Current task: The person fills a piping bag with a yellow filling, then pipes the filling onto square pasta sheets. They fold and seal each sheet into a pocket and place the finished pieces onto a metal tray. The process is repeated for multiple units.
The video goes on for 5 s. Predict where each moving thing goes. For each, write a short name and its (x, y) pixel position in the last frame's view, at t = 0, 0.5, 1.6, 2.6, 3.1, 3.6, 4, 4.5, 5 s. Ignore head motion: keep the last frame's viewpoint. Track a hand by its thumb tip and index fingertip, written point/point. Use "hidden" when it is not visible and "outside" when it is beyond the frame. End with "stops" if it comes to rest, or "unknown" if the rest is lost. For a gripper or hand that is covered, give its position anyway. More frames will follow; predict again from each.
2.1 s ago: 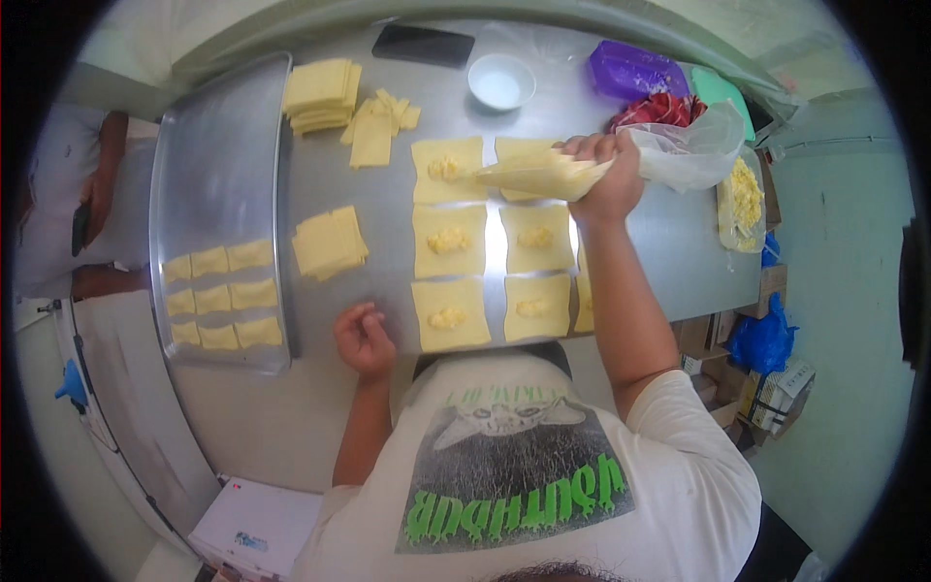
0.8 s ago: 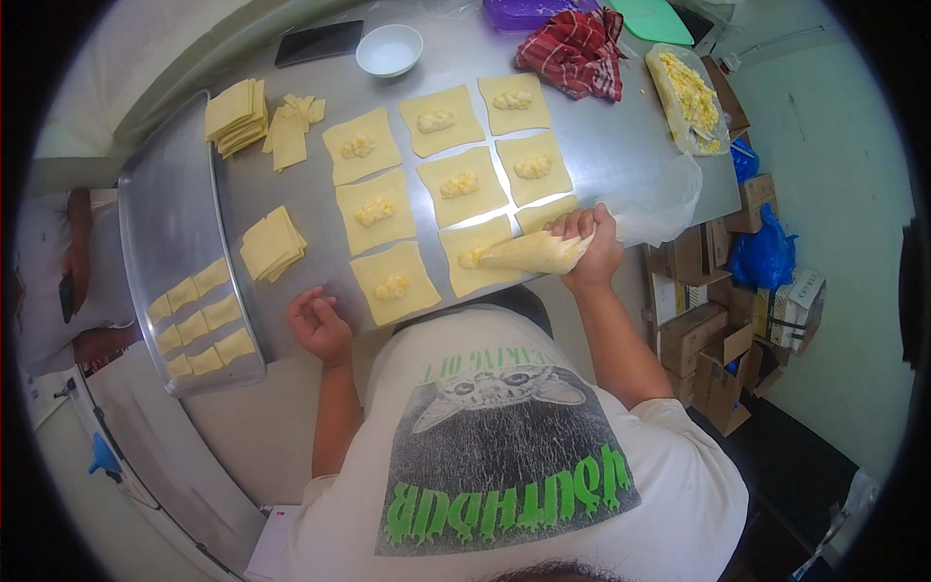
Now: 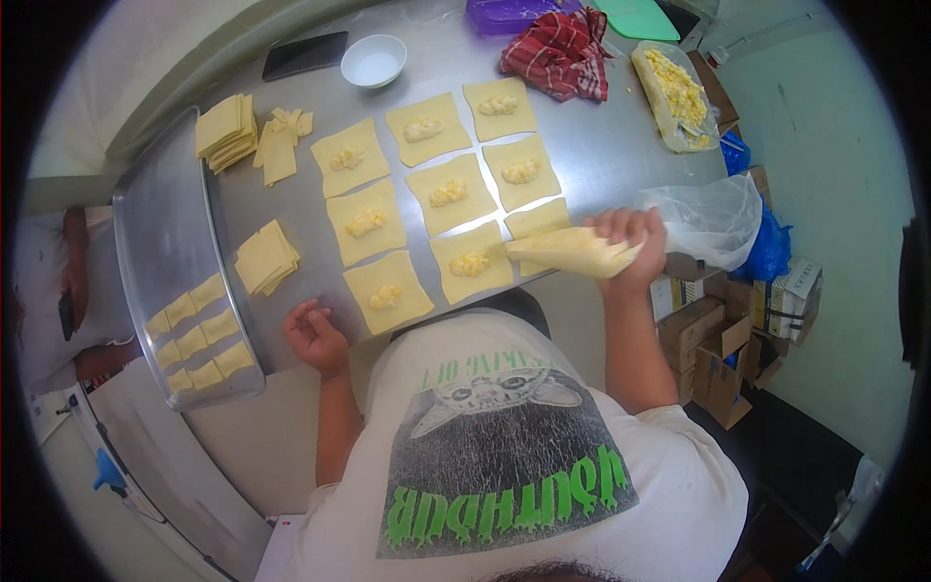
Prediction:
clear piping bag with yellow filling: (611, 253) (649, 214) (616, 222) (700, 155) (696, 141) stops
left hand: (311, 313)/(301, 304) (308, 310)/(296, 303) (399, 311)/(386, 304) (419, 303)/(409, 295) (349, 309)/(334, 295) (354, 278)/(340, 258) (364, 266)/(347, 250) (374, 283)/(368, 270) (384, 322)/(387, 310)
right hand: (650, 209)/(633, 238) (675, 185)/(668, 204) (633, 176)/(629, 199) (697, 143)/(693, 137) (669, 227)/(679, 214) (413, 256)/(408, 240) (411, 245)/(410, 223) (409, 267)/(393, 254) (429, 305)/(422, 300)

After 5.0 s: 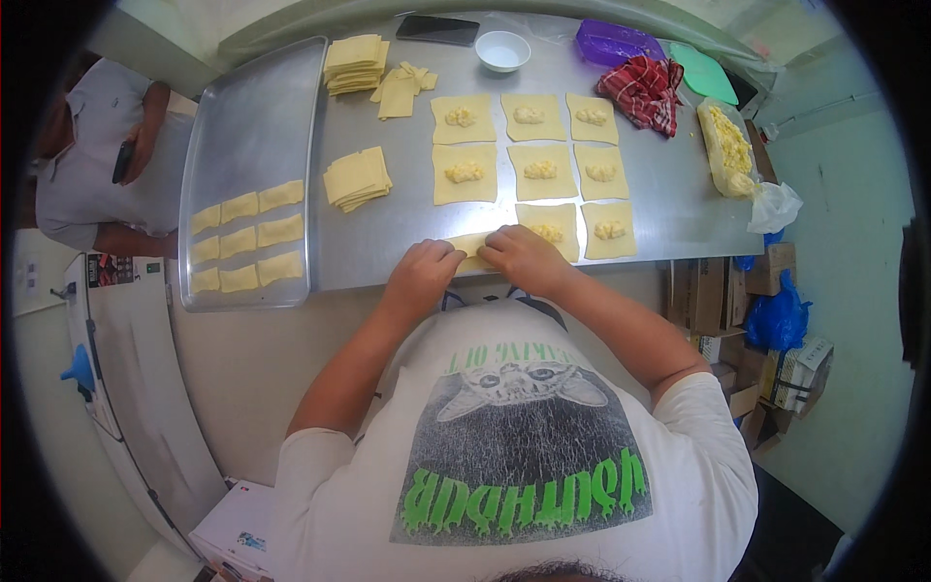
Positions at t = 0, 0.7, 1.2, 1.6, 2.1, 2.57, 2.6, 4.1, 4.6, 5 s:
yellow pasta sheet with filling: (471, 252) (469, 255) (469, 258) (470, 260) (468, 260) (469, 260) (469, 260) (467, 255) (464, 259) (452, 265)
left hand: (452, 269)/(459, 258) (456, 290)/(463, 272) (465, 308)/(468, 276) (460, 316)/(461, 282) (479, 317)/(441, 256) (472, 307)/(433, 255) (472, 307)/(434, 255) (475, 302)/(460, 259) (443, 269)/(428, 229) (443, 272)/(449, 224)
right hand: (497, 264)/(492, 259) (499, 289)/(488, 271) (493, 310)/(483, 272) (501, 312)/(492, 276) (479, 299)/(497, 243) (487, 296)/(501, 240) (487, 295)/(501, 240) (480, 303)/(470, 258) (489, 264)/(478, 225) (471, 266)/(461, 247)

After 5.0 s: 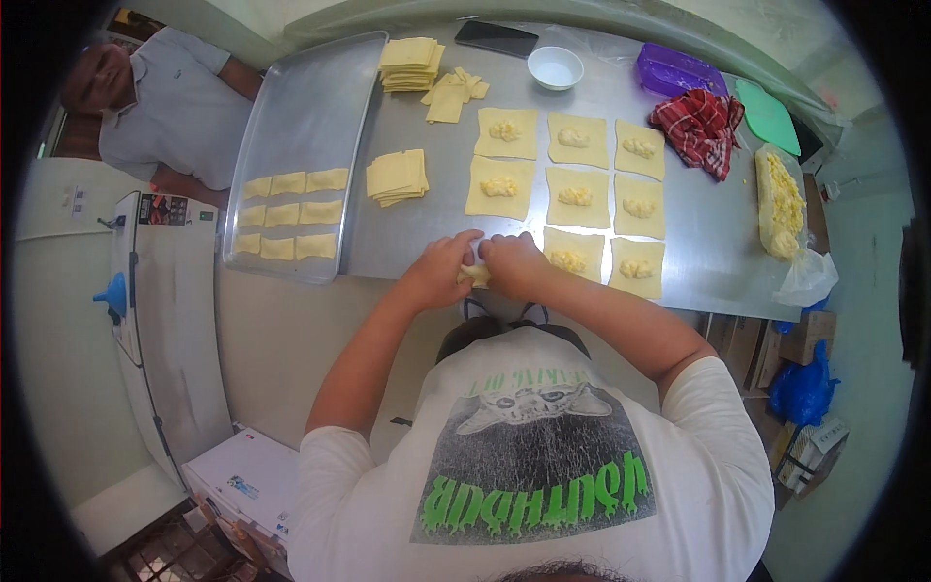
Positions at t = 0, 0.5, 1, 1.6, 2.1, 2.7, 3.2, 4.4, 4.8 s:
yellow pasta sheet with filling: (476, 274) (437, 260) (273, 161) (266, 166) stops
left hand: (466, 279)/(479, 234) (423, 265)/(433, 245) (262, 157)/(266, 158) (257, 167)/(257, 162) (390, 163)/(404, 150) (478, 170)/(473, 147) (486, 175)/(490, 157) (483, 242)/(493, 219) (491, 257)/(494, 222)
right hand: (495, 278)/(490, 257) (447, 274)/(445, 256) (284, 159)/(286, 149) (280, 166)/(278, 154) (518, 175)/(518, 153) (532, 175)/(535, 156) (528, 182)/(520, 165) (507, 246)/(508, 221) (499, 257)/(505, 220)

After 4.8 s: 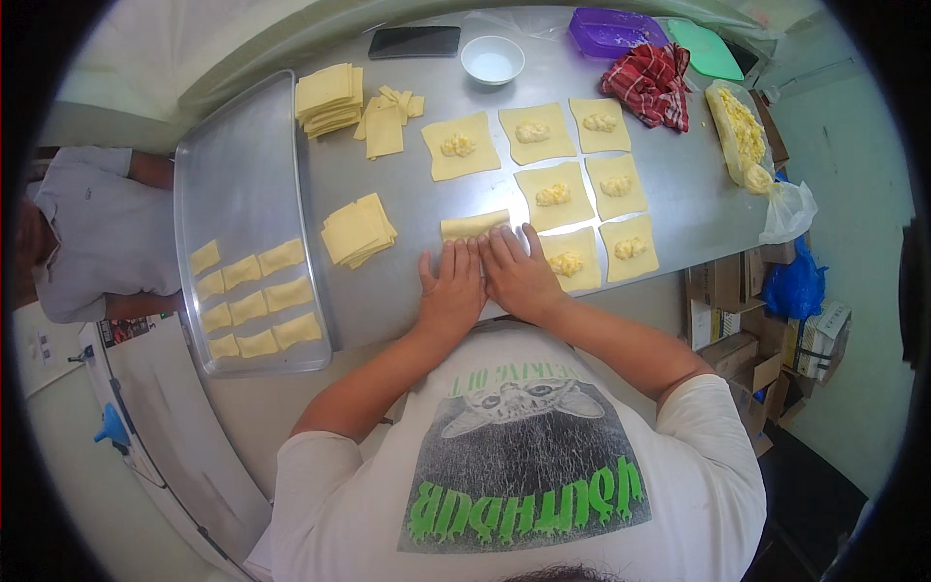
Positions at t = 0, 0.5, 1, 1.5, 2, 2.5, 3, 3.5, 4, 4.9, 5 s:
yellow pasta sheet with filling: (474, 226) (475, 227) (478, 227) (476, 227) (478, 227) (475, 226) (474, 224) (470, 231) (464, 246) (242, 241) (242, 242)
left hand: (480, 281)/(472, 245) (488, 287)/(471, 243) (479, 279)/(458, 232) (480, 270)/(445, 219) (480, 272)/(449, 221) (473, 285)/(462, 248) (473, 286)/(456, 241) (460, 254)/(446, 203) (459, 256)/(461, 200) (252, 378)/(245, 361) (253, 377)/(246, 359)
right hand: (489, 279)/(484, 240) (491, 282)/(488, 238) (493, 272)/(498, 227) (484, 268)/(499, 213) (484, 260)/(506, 208) (485, 280)/(493, 242) (484, 284)/(495, 237) (486, 243)/(486, 187) (486, 251)/(477, 239) (241, 247)/(242, 231) (244, 248)/(244, 232)

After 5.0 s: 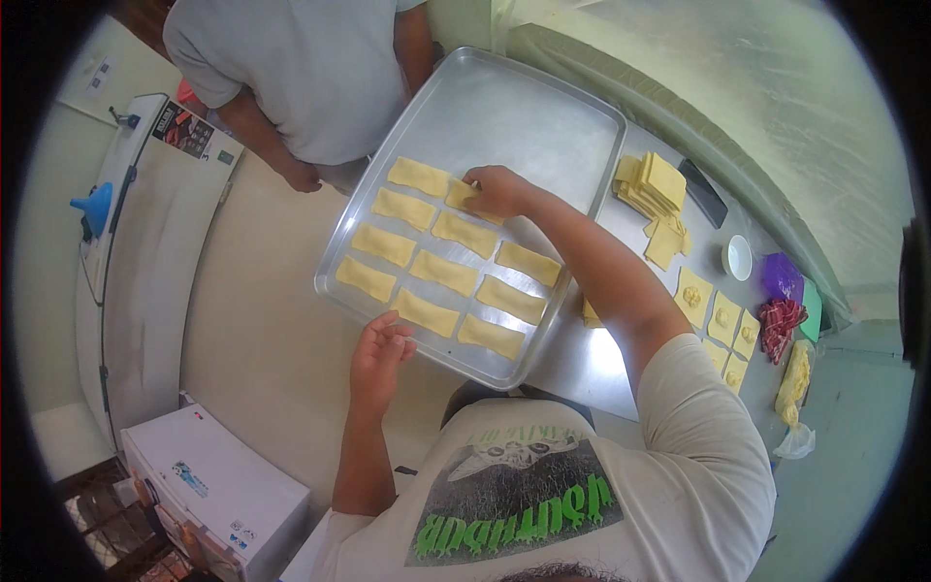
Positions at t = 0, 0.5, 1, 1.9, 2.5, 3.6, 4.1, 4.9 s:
left hand: (398, 338)/(396, 313) (517, 313)/(522, 294) (685, 274)/(693, 265) (677, 296)/(680, 295) (667, 320)/(671, 316) (663, 335)/(675, 293) (659, 335)/(667, 288) (663, 346)/(686, 328)
right hand: (468, 206)/(469, 188) (593, 267)/(593, 248) (694, 289)/(690, 275) (696, 311)/(693, 306) (683, 330)/(683, 327) (675, 338)/(697, 311) (676, 333)/(696, 305) (674, 345)/(683, 323)

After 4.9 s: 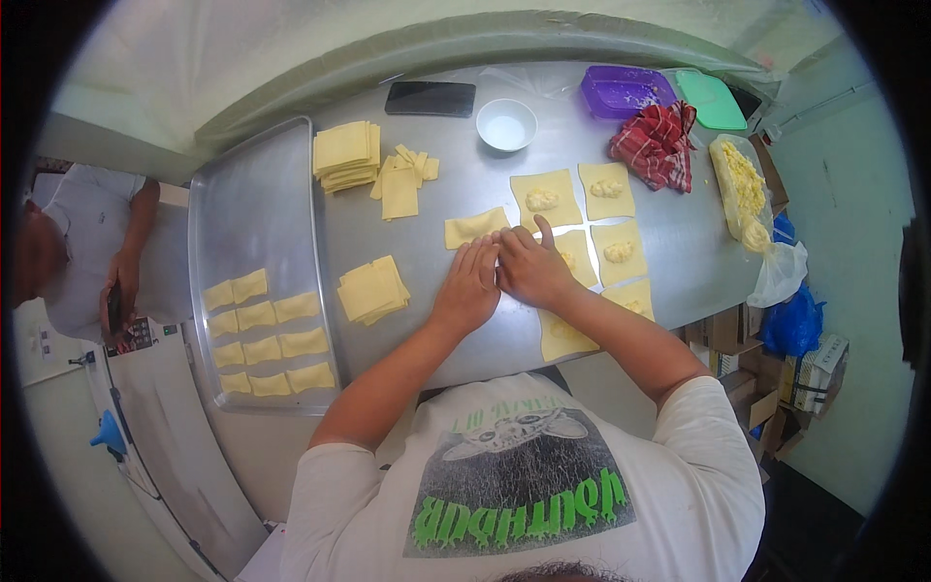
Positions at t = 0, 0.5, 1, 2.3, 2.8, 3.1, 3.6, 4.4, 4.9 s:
yellow pasta sheet with filling: (476, 227) (477, 227) (481, 226) (468, 232) (366, 256) (293, 263) (299, 266) (291, 271) (291, 271)
left hand: (492, 278)/(495, 246) (498, 279)/(496, 246) (488, 279)/(477, 234) (408, 320)/(381, 275) (345, 399)/(320, 357) (299, 413)/(269, 378) (288, 404)/(263, 367) (502, 190)/(509, 168) (515, 184)/(516, 177)
right hand: (501, 269)/(497, 240) (502, 273)/(499, 244) (504, 262)/(501, 225) (479, 238)/(468, 219) (373, 266)/(365, 245) (293, 272)/(284, 254) (310, 273)/(300, 256) (565, 183)/(547, 168) (550, 184)/(540, 181)

